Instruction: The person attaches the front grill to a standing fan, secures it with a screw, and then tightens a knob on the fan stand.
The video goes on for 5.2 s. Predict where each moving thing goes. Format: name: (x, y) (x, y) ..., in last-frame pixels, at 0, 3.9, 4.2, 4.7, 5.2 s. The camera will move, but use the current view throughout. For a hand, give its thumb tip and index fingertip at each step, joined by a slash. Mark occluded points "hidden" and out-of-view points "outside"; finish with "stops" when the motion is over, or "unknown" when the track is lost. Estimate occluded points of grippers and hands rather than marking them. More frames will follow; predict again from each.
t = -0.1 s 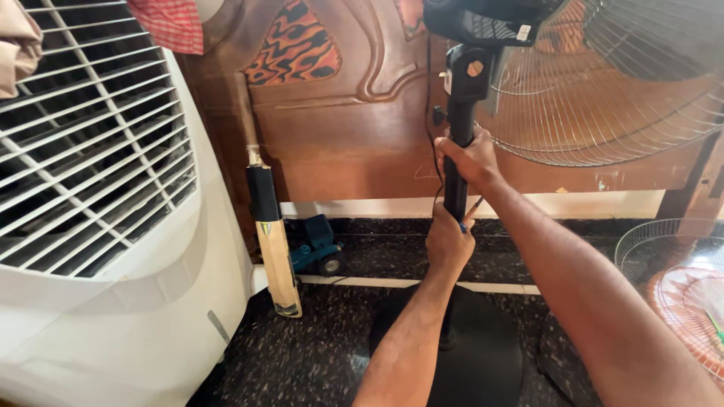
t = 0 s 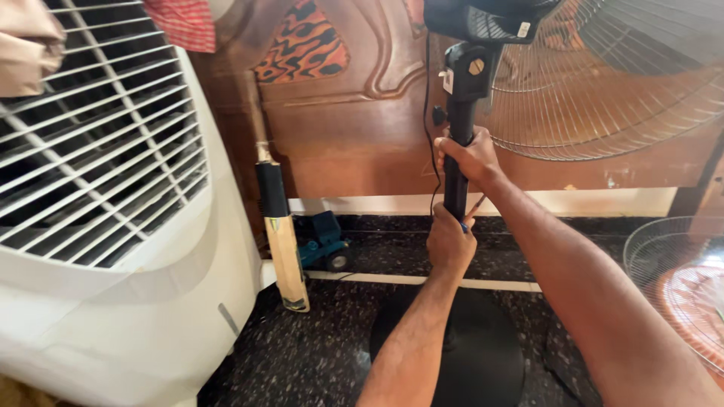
blue-handled screwdriver: (469, 217) hidden hidden (474, 112) (461, 141)
left hand: (471, 220)/(445, 209) (442, 110)/(431, 105) (445, 116)/(434, 106) (445, 120)/(436, 102) (443, 122)/(429, 112)

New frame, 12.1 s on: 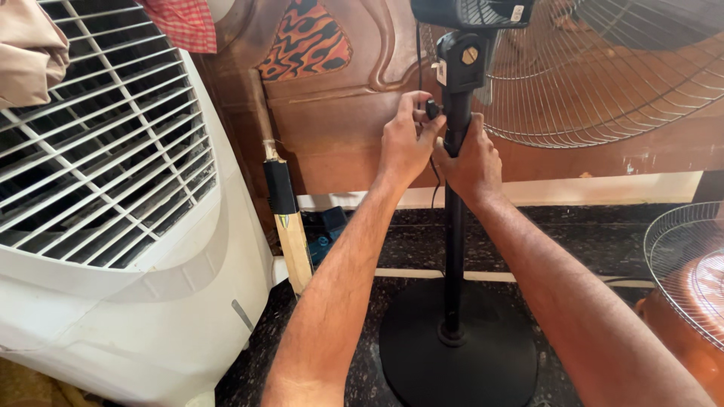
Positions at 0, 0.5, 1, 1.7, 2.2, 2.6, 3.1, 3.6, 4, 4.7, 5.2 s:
left hand: (445, 115)/(427, 96) (445, 115)/(430, 92) (444, 119)/(426, 88) (440, 118)/(425, 84) (436, 106)/(430, 93) (443, 117)/(436, 94) (441, 124)/(427, 90) (438, 107)/(429, 98) (441, 117)/(428, 96) (435, 102)/(430, 115) (443, 117)/(428, 90)

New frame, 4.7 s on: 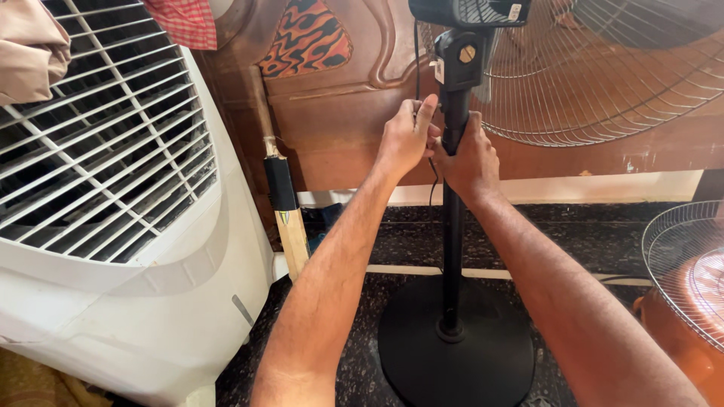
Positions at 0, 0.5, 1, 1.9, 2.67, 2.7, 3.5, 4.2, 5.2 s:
left hand: (433, 100)/(428, 113) (441, 115)/(426, 88) (438, 102)/(433, 98) (439, 99)/(434, 111) (442, 108)/(434, 98) (443, 107)/(434, 99) (443, 111)/(429, 97) (440, 109)/(425, 96) (435, 100)/(431, 108)

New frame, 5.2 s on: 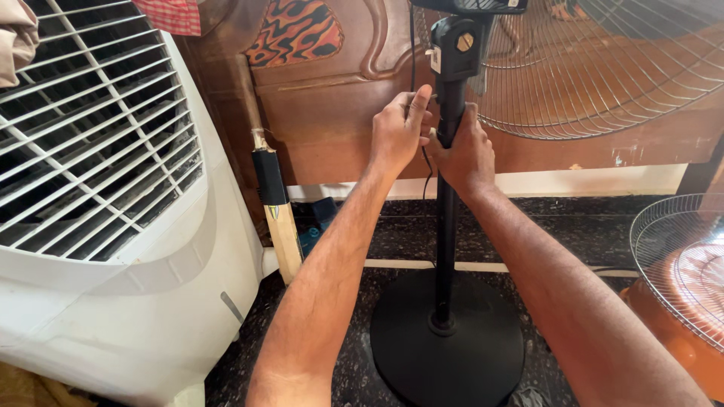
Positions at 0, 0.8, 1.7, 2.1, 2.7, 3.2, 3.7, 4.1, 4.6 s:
small black screw knob: (415, 101) (416, 97) (417, 98) (422, 103) (410, 102) (408, 178) (437, 260) (455, 273) (470, 265)
blue-handled screwdriver: hidden hidden hidden hidden hidden hidden (505, 247) (539, 282) (524, 343)
left hand: (430, 90)/(425, 99) (433, 94)/(424, 90) (431, 94)/(425, 101) (442, 107)/(419, 81) (421, 99)/(417, 101) (395, 179)/(409, 171) (420, 260)/(445, 244) (462, 291)/(457, 249) (466, 284)/(466, 246)
right hand: (427, 135)/(456, 113) (426, 137)/(456, 115) (429, 135)/(456, 114) (425, 137)/(457, 116) (432, 134)/(457, 116) (430, 147)/(462, 128) (453, 272)/(455, 246) (480, 287)/(479, 273) (490, 278)/(496, 269)

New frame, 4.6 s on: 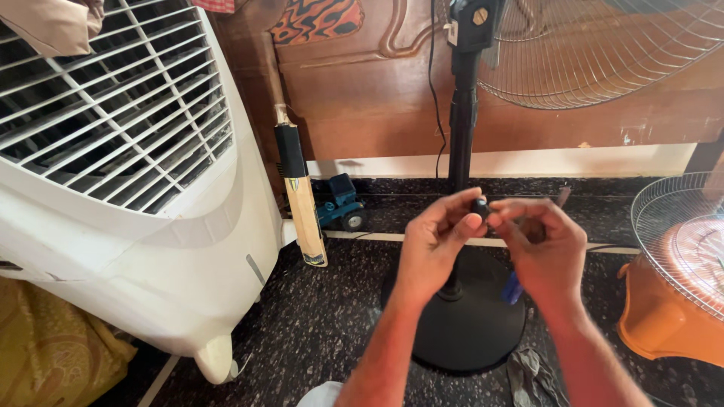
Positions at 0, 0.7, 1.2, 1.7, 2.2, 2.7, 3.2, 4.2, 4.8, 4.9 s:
small black screw knob: (480, 208) (467, 210) (470, 203) (475, 194) (480, 185) (494, 138) (504, 139) outside outside outside
blue-handled screwdriver: (523, 271) (506, 274) (508, 276) (539, 195) (543, 187) (549, 134) (550, 134) outside outside outside
left hand: (476, 219)/(477, 193) (481, 224)/(470, 192) (471, 217)/(463, 175) (467, 197)/(463, 173) (472, 189)/(460, 158) (481, 144)/(483, 129) (484, 143)/(470, 119) (694, 263)/(700, 214) (684, 276)/(700, 250) (679, 264)/(699, 241)
right hand: (496, 219)/(501, 212) (479, 217)/(477, 207) (473, 214)/(476, 198) (478, 210)/(484, 199) (482, 199)/(491, 188) (490, 158)/(502, 144) (503, 153)/(511, 142) outside outside outside

